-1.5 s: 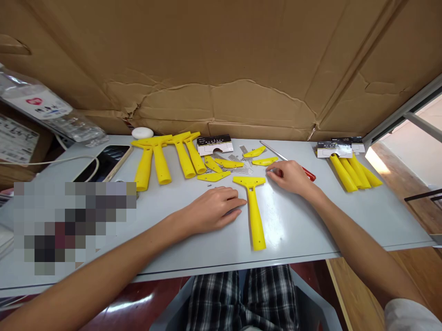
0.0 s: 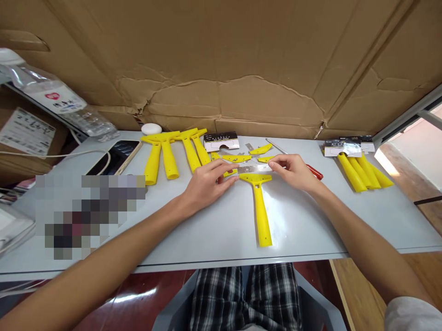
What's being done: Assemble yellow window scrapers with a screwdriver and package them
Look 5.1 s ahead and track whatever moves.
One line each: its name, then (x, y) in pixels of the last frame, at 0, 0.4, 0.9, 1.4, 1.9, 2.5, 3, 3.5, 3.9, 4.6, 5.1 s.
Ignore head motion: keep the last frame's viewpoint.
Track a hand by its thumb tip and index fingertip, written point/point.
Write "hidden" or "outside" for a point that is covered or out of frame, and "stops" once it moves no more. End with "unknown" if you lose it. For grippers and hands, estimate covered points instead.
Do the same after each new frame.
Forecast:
left hand: (237, 176)/(239, 168) (232, 171)/(237, 168) (231, 166)/(235, 166) (241, 173)/(246, 166) (240, 175)/(244, 170) (241, 178)/(245, 172) (242, 178)/(245, 178) (241, 178)/(244, 179) (240, 177)/(243, 178) (238, 176)/(242, 177) (232, 216)/(233, 202)
right hand: (267, 164)/(268, 170) (262, 168)/(262, 167) (264, 170)/(262, 166) (266, 172)/(266, 172) (264, 181)/(262, 175) (265, 180)/(259, 181) (269, 177)/(260, 178) (270, 177)/(264, 177) (270, 178)/(265, 175) (270, 179)/(266, 165) (281, 208)/(276, 192)

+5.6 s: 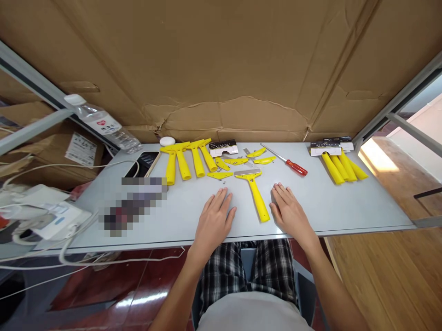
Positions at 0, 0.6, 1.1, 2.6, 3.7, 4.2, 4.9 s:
left hand: (233, 208)/(234, 195) (235, 208)/(235, 190) (238, 186)/(236, 173) (240, 179)/(241, 173) (234, 172)/(240, 170) (236, 172)/(242, 171) (237, 169)/(244, 169)
right hand: (272, 203)/(268, 187) (271, 204)/(268, 188) (271, 204)/(268, 190) (266, 163)/(262, 159) (260, 155)/(267, 150) (260, 157)/(266, 152) (275, 157)/(273, 151)

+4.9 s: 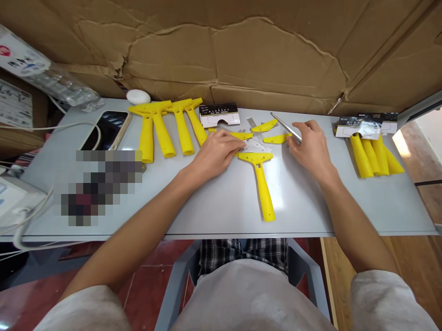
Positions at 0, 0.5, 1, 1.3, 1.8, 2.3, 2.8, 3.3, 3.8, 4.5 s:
yellow scraper handle: (262, 184) (262, 184) (262, 184) (262, 184) (262, 184) (262, 203) (267, 189) stops
metal scraper blade: (255, 150) (256, 153) (255, 153) (254, 154) (256, 151) (256, 167) (257, 158) (259, 156) (263, 155) hidden
yellow blade clamp plate: (276, 139) (276, 139) (276, 139) (276, 139) (276, 139) (276, 139) (276, 139) (276, 139) (274, 141) (259, 155)
left hand: (239, 148)/(247, 148) (241, 147)/(244, 154) (240, 151)/(243, 155) (238, 151)/(242, 154) (243, 151)/(245, 151) (242, 166)/(248, 167) (246, 161)/(246, 162) stops
right hand: (290, 136)/(289, 126) (273, 155)/(268, 158) (271, 152)/(265, 154) (267, 157)/(264, 154) (267, 155)/(266, 156) (265, 175)/(259, 167) (273, 161)/(267, 162) (276, 158)/(270, 162) (282, 143)/(274, 139) (262, 159)/(260, 160)

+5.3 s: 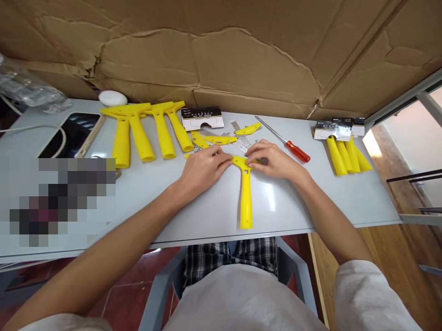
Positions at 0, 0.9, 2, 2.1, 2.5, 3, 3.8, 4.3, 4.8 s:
right hand: (249, 165)/(245, 168) (254, 164)/(247, 165) (259, 165)/(251, 160) (259, 165)/(251, 159) (260, 164)/(251, 157) (260, 164)/(251, 153) (261, 161)/(252, 155) (261, 160)/(252, 155) (262, 161)/(253, 149)

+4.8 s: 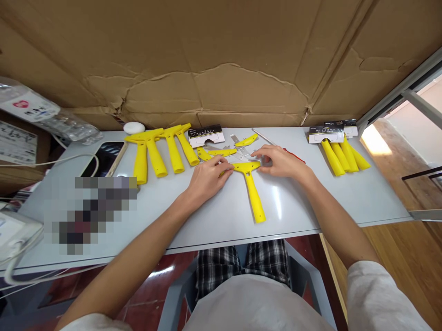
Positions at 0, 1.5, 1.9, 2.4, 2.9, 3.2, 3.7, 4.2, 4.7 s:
left hand: (230, 168)/(232, 169) (220, 202)/(220, 188) (219, 203)/(220, 188) (220, 203)/(219, 188) (219, 203)/(220, 187) (219, 203)/(221, 187) (219, 203)/(221, 187) (224, 206)/(221, 185) (202, 184)/(208, 174)
right hand: (260, 168)/(251, 157) (275, 194)/(270, 176) (275, 194)/(270, 178) (275, 194)/(269, 178) (275, 195)/(269, 179) (274, 195)/(269, 179) (273, 196)/(268, 180) (272, 196)/(268, 178) (271, 197)/(267, 184)

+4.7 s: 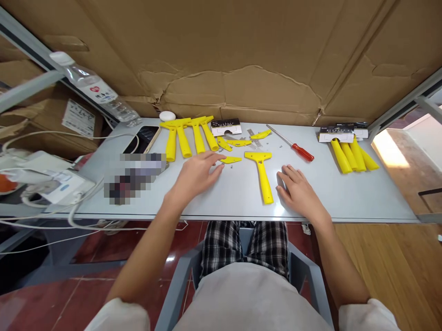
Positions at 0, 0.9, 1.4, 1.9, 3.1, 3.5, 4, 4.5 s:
left hand: (220, 165)/(225, 159) (233, 142)/(240, 143) (233, 146)/(240, 145) (237, 148)/(243, 148) (240, 155)/(249, 155) stops
right hand: (279, 186)/(276, 175) (285, 140)/(280, 138) (275, 140)/(268, 140) (269, 143)/(264, 146) (267, 151)/(258, 156) (265, 156)/(256, 162) stops

